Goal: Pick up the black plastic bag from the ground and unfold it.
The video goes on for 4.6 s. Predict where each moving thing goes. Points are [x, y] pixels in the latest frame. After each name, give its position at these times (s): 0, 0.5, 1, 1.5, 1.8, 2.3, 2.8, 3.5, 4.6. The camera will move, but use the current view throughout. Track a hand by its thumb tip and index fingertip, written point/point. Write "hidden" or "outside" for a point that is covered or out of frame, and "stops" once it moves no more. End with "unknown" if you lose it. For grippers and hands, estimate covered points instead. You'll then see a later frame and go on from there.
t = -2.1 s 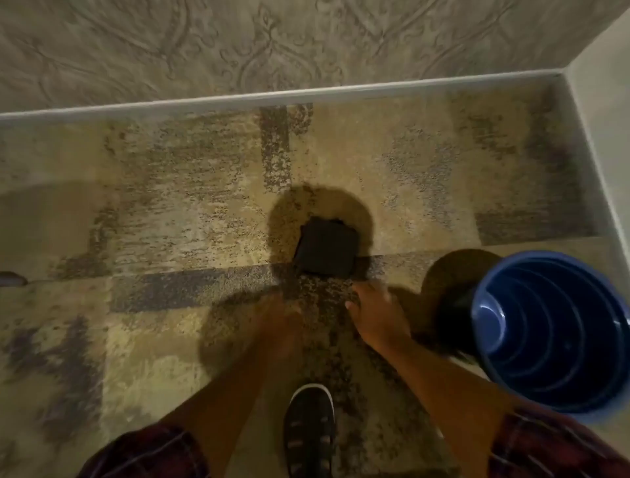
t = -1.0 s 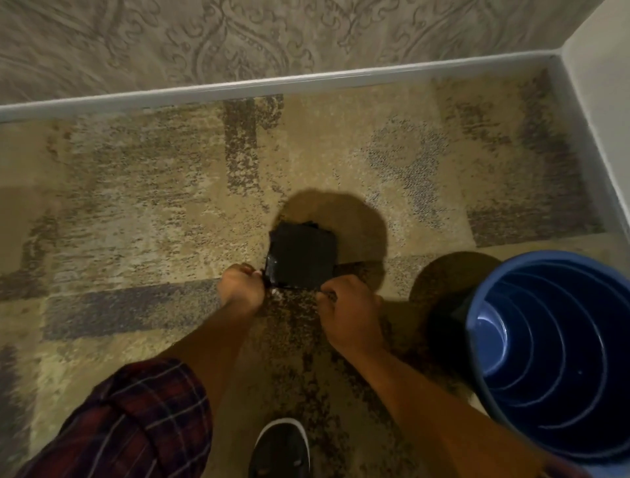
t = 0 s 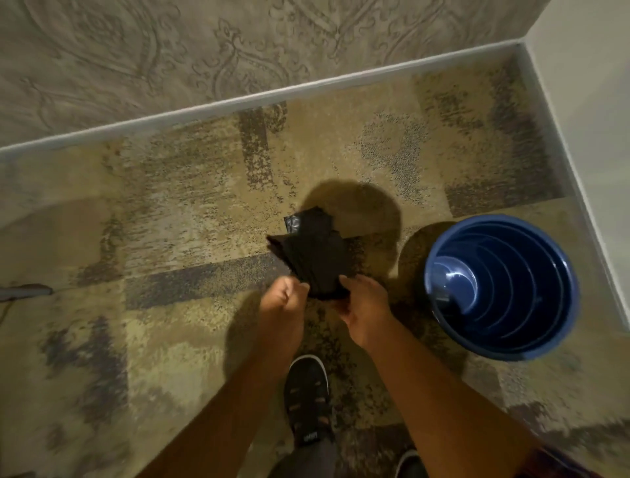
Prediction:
black plastic bag: [315, 261] [412, 351] outside outside outside outside hidden hidden outside
left hand: [302, 288]/[305, 301] [374, 302]/[396, 313] outside outside outside outside outside unknown
right hand: [339, 279]/[343, 276] [428, 464]/[415, 449] outside outside outside outside unknown

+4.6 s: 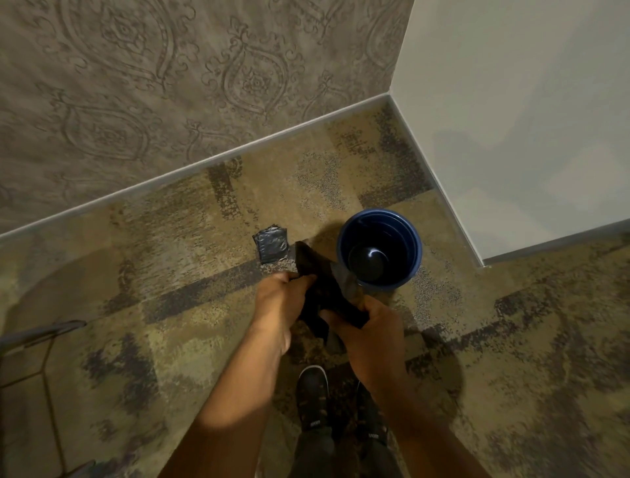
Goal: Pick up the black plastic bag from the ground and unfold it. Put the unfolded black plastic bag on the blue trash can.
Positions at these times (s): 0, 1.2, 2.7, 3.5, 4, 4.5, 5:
black plastic bag: [326, 294] [315, 301] [301, 334] [311, 336] [326, 309] [388, 262] [416, 259]
left hand: [313, 275]/[315, 279] [262, 298]/[267, 298] [218, 305]/[222, 294] [288, 318]/[281, 306] [243, 294]/[252, 284] [314, 208]/[324, 209] [349, 247]/[365, 234]
right hand: [326, 313]/[346, 326] [379, 258]/[371, 259] [366, 276]/[356, 282] [345, 280]/[336, 284] [404, 283]/[387, 275] [487, 244]/[484, 225] [486, 264]/[476, 255]

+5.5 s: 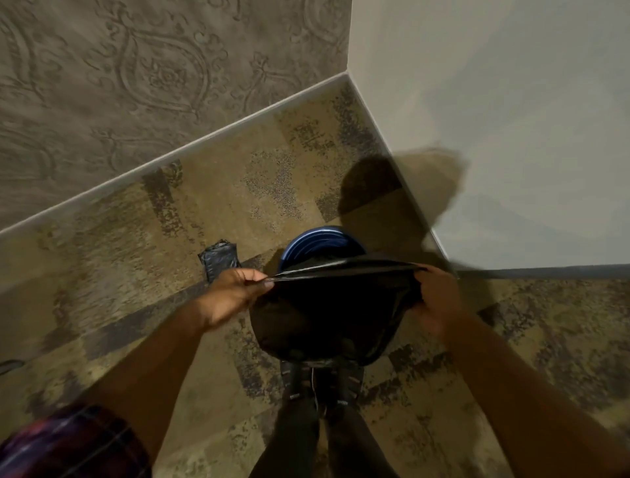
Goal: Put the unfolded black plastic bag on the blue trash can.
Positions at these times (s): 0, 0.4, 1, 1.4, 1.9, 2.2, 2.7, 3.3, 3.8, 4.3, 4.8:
black plastic bag: [333, 307] [329, 272] [326, 262] [326, 270] [327, 273] stops
left hand: [270, 287]/[273, 289] [261, 245]/[271, 249] [277, 245]/[277, 255] [274, 275]/[271, 278] [267, 298]/[273, 288] [273, 303]/[281, 293] [272, 299]/[279, 294] [268, 287]/[273, 287] [272, 283]/[280, 281] [272, 247]/[297, 254] [260, 246]/[274, 251]
right hand: [416, 277]/[404, 272] [387, 245]/[378, 252] [375, 250]/[379, 256] [380, 268]/[382, 280] [392, 292]/[379, 282] [387, 296]/[382, 293] [376, 307]/[364, 308] [372, 296]/[364, 294] [376, 294]/[368, 290] [370, 261]/[363, 263] [385, 263]/[381, 264]

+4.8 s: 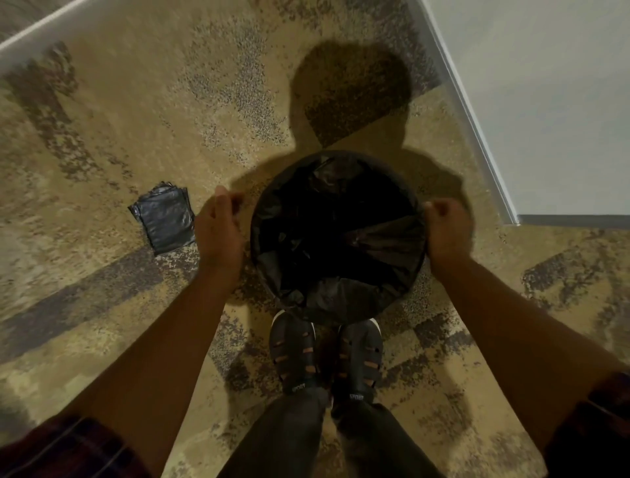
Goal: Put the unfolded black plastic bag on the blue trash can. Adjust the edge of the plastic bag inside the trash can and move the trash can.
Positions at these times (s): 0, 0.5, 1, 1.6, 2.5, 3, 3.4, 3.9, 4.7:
left hand: [219, 191]/[246, 199] [271, 215]/[258, 188] [304, 231]/[316, 212] [323, 254]/[329, 218] [329, 271]/[322, 236] [292, 192]/[280, 160] [282, 177]/[291, 172] [275, 183]/[287, 161] [262, 263]/[257, 247]
right hand: [431, 210]/[423, 211] [325, 275]/[303, 226] [327, 287]/[323, 257] [320, 291]/[333, 260] [326, 259]/[336, 241] [364, 181]/[374, 152] [374, 147]/[390, 178] [422, 198]/[431, 188] [431, 301]/[408, 299]

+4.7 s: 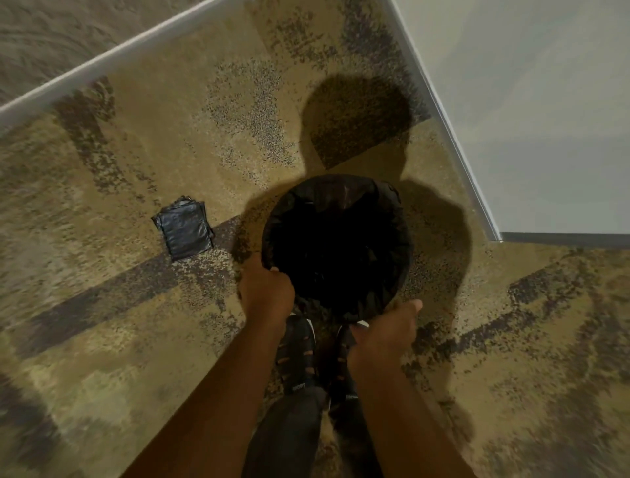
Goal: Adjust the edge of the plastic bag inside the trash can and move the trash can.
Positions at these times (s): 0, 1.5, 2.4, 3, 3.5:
black plastic bag: [337, 248] [335, 249] [331, 154] outside outside
blue trash can: [337, 248] [336, 249] [333, 162] outside outside
left hand: [271, 267]/[266, 254] [267, 268]/[276, 264] [252, 165]/[246, 158] outside outside
right hand: [415, 303]/[397, 303] [413, 251]/[404, 282] [410, 167]/[403, 186] outside/[395, 4] outside

